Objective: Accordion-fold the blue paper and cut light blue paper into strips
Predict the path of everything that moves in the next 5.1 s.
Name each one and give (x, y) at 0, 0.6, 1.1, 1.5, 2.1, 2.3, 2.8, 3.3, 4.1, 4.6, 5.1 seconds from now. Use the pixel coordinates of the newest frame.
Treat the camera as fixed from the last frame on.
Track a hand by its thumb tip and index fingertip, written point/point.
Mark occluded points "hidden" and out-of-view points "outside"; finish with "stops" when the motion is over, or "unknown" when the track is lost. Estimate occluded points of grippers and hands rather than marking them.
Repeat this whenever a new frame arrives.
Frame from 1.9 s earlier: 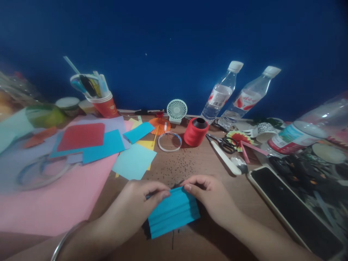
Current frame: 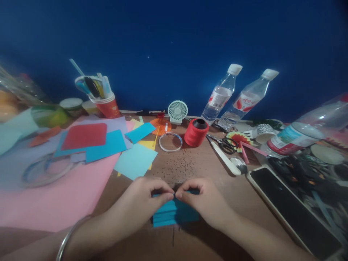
blue accordion-creased paper: (175, 210) (184, 200) (177, 209) (179, 212) (180, 204) (175, 203) (173, 198) (173, 199) stops
left hand: (171, 193)/(174, 199) (158, 181)/(159, 186) (168, 191)/(171, 196) (166, 193)/(168, 199) (163, 180)/(167, 178) (167, 186)/(169, 190) (162, 184)/(167, 188) (148, 191)/(156, 199) (147, 195)/(160, 192) (149, 190)/(154, 196) (148, 190)/(159, 195)
right hand: (177, 192)/(176, 200) (186, 181)/(189, 192) (179, 192)/(175, 195) (182, 193)/(179, 197) (184, 185)/(183, 192) (181, 187)/(178, 191) (187, 183)/(183, 186) (188, 187)/(185, 191) (186, 188)/(178, 186) (190, 188)/(188, 189) (181, 193)/(175, 192)

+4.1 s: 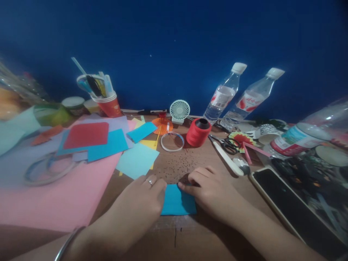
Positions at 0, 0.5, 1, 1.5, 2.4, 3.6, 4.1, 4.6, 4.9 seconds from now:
blue accordion-creased paper: (175, 199) (175, 199) (175, 201) (174, 203) (175, 209) (176, 199) (178, 198) (176, 191) (177, 193)
left hand: (149, 194)/(162, 192) (150, 190)/(156, 195) (150, 190)/(161, 195) (155, 197)/(161, 199) (153, 200)/(160, 204) (168, 188)/(171, 188) (170, 185)/(170, 189) (171, 191)/(174, 194) (171, 192)/(174, 197)
right hand: (188, 189)/(180, 186) (192, 188)/(190, 189) (183, 193)/(177, 192) (185, 195)/(179, 193) (182, 196)/(177, 195) (182, 191)/(180, 186) (185, 188)/(184, 185) (180, 193)/(176, 189) (181, 193)/(176, 195)

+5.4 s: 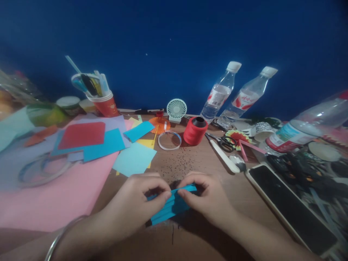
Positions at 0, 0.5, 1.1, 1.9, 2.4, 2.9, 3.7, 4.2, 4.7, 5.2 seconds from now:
blue accordion-creased paper: (173, 204) (171, 196) (171, 198) (170, 210) (173, 201) (174, 200) (170, 203) (166, 201) (169, 197) (169, 196)
left hand: (166, 192)/(169, 202) (168, 186)/(170, 194) (168, 186)/(172, 187) (169, 192)/(171, 197) (168, 188)/(169, 192) (166, 186)/(167, 190) (166, 187)/(170, 189) (166, 189)/(168, 190) (161, 182)/(165, 188) (147, 190)/(155, 193)
right hand: (178, 192)/(176, 193) (179, 190)/(178, 174) (186, 179)/(187, 165) (179, 190)/(175, 191) (182, 181)/(181, 186) (185, 181)/(184, 184) (180, 184)/(178, 187) (178, 187)/(175, 187) (181, 183)/(177, 187) (180, 187)/(177, 190)

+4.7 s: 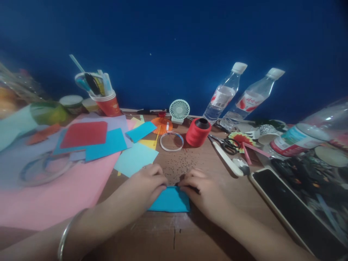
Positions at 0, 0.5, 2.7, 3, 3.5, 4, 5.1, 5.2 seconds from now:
blue accordion-creased paper: (170, 199) (171, 199) (168, 197) (170, 195) (176, 191) (190, 181) (186, 183) (183, 183)
left hand: (162, 184)/(167, 190) (148, 192)/(156, 195) unknown
right hand: (183, 186)/(179, 190) (182, 190)/(178, 193) (181, 187)/(176, 190) (180, 187)/(175, 188) (182, 183)/(183, 168) (193, 171)/(190, 164) (197, 170)/(193, 173) (195, 172)/(192, 176)

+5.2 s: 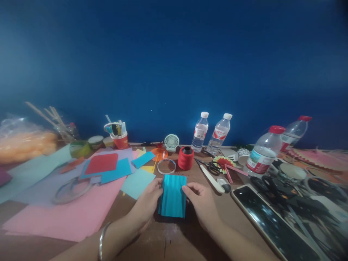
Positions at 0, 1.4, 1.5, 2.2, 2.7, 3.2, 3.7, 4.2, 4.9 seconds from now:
blue accordion-creased paper: (173, 196) (170, 217) (170, 216) (173, 211) (172, 216) stops
left hand: (168, 185)/(170, 183) (172, 194)/(170, 195) (171, 194)/(170, 194) (166, 190)/(172, 191) (165, 197)/(168, 201) (166, 199)/(167, 206) (165, 202)/(165, 208) (167, 207)/(166, 208) (164, 204)/(166, 209)
right hand: (182, 186)/(181, 191) (180, 197)/(175, 193) (180, 197)/(176, 193) (183, 193)/(180, 193) (183, 198)/(178, 199) (180, 201)/(178, 203) (181, 204)/(179, 204) (180, 205)/(179, 207) (182, 206)/(180, 210)

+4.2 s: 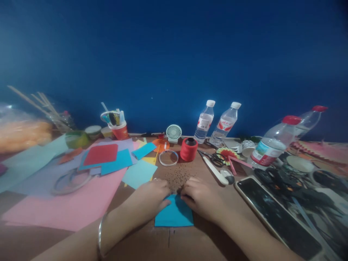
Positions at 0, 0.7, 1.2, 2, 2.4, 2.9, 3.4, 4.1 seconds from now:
left hand: (170, 198)/(169, 198) (166, 195)/(168, 200) (169, 200)/(169, 206) (167, 198)/(170, 202) (165, 198)/(170, 201) (169, 199)/(171, 202) (170, 202)/(171, 208) (166, 197)/(172, 201)
right hand: (183, 196)/(182, 198) (185, 197)/(183, 201) (185, 203)/(181, 202) (185, 199)/(182, 200) (186, 200)/(182, 200) (183, 205)/(181, 207) (183, 200)/(177, 199) (184, 197)/(180, 199)

